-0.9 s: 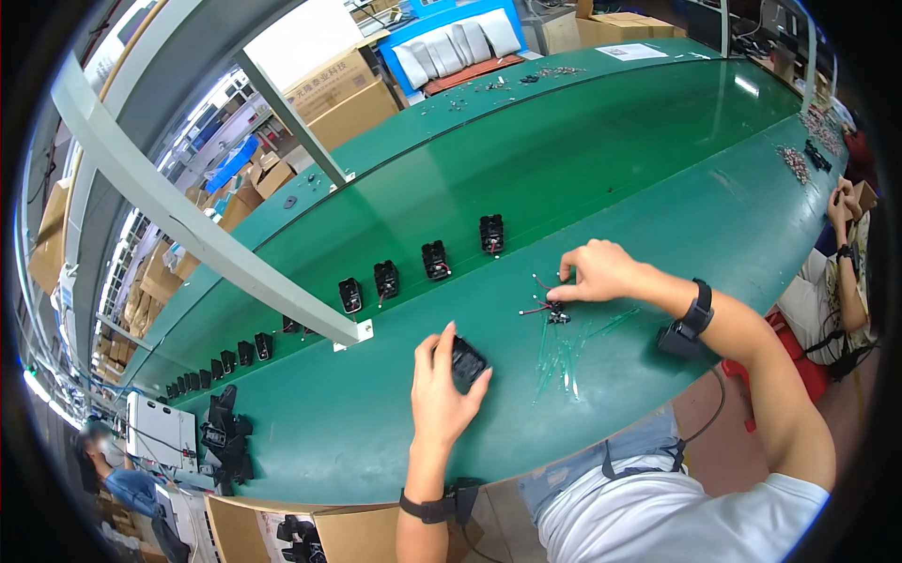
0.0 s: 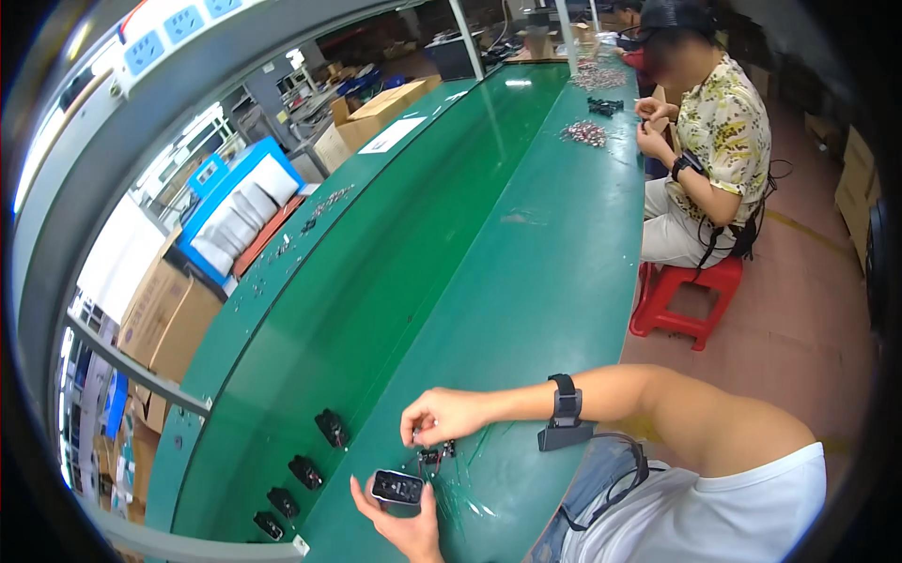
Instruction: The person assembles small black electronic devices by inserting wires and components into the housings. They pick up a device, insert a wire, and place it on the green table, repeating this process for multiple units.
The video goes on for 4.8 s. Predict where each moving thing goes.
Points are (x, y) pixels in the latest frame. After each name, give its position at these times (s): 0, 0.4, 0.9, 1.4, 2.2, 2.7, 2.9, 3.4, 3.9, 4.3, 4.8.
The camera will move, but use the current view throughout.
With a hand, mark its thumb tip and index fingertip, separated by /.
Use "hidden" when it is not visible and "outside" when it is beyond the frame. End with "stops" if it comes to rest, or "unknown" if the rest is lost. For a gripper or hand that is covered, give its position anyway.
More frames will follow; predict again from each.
black plastic device housing: (397, 488) (411, 482) (419, 474) (415, 468) (426, 467) (423, 461) (424, 467) (444, 473) (443, 477) (452, 476) (415, 450)
small component with red and white wires: (420, 438) (418, 439) (431, 470) (425, 471) (432, 469) (434, 466) (443, 469) hidden hidden hidden hidden
left hand: (427, 487)/(362, 477) (445, 486)/(378, 471) (455, 474)/(385, 464) (449, 469)/(382, 459) (460, 470)/(391, 454) (457, 466)/(391, 447) (458, 468)/(394, 445) (488, 468)/(408, 445) (484, 467)/(415, 449) (478, 470)/(426, 454) (445, 455)/(374, 447)
right hand: (419, 442)/(411, 443) (416, 449)/(415, 443) (437, 473)/(431, 469) (436, 470)/(430, 463) (440, 475)/(442, 462) (440, 467)/(436, 463) (449, 468)/(437, 465) (457, 469)/(457, 469) (456, 474)/(453, 476) (443, 454)/(452, 472) (432, 446)/(431, 442)

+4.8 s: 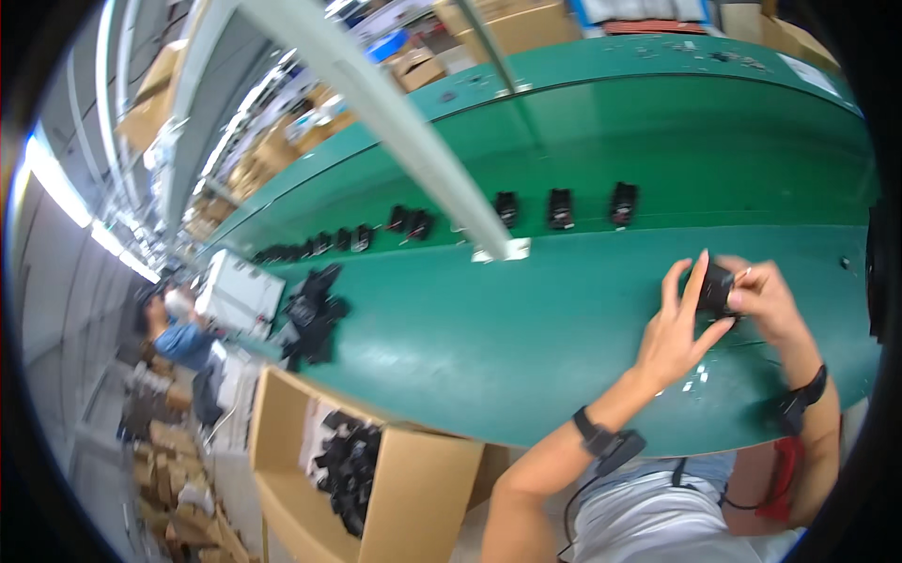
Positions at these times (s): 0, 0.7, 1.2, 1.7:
black plastic device housing: (715, 290) (294, 358) (280, 339) hidden
left hand: (722, 321)/(697, 251) (305, 356)/(290, 356) (297, 331)/(277, 332) (284, 329)/(271, 328)
right hand: (729, 303)/(726, 300) (563, 354)/(543, 315) (367, 315)/(364, 276) (331, 316)/(319, 279)

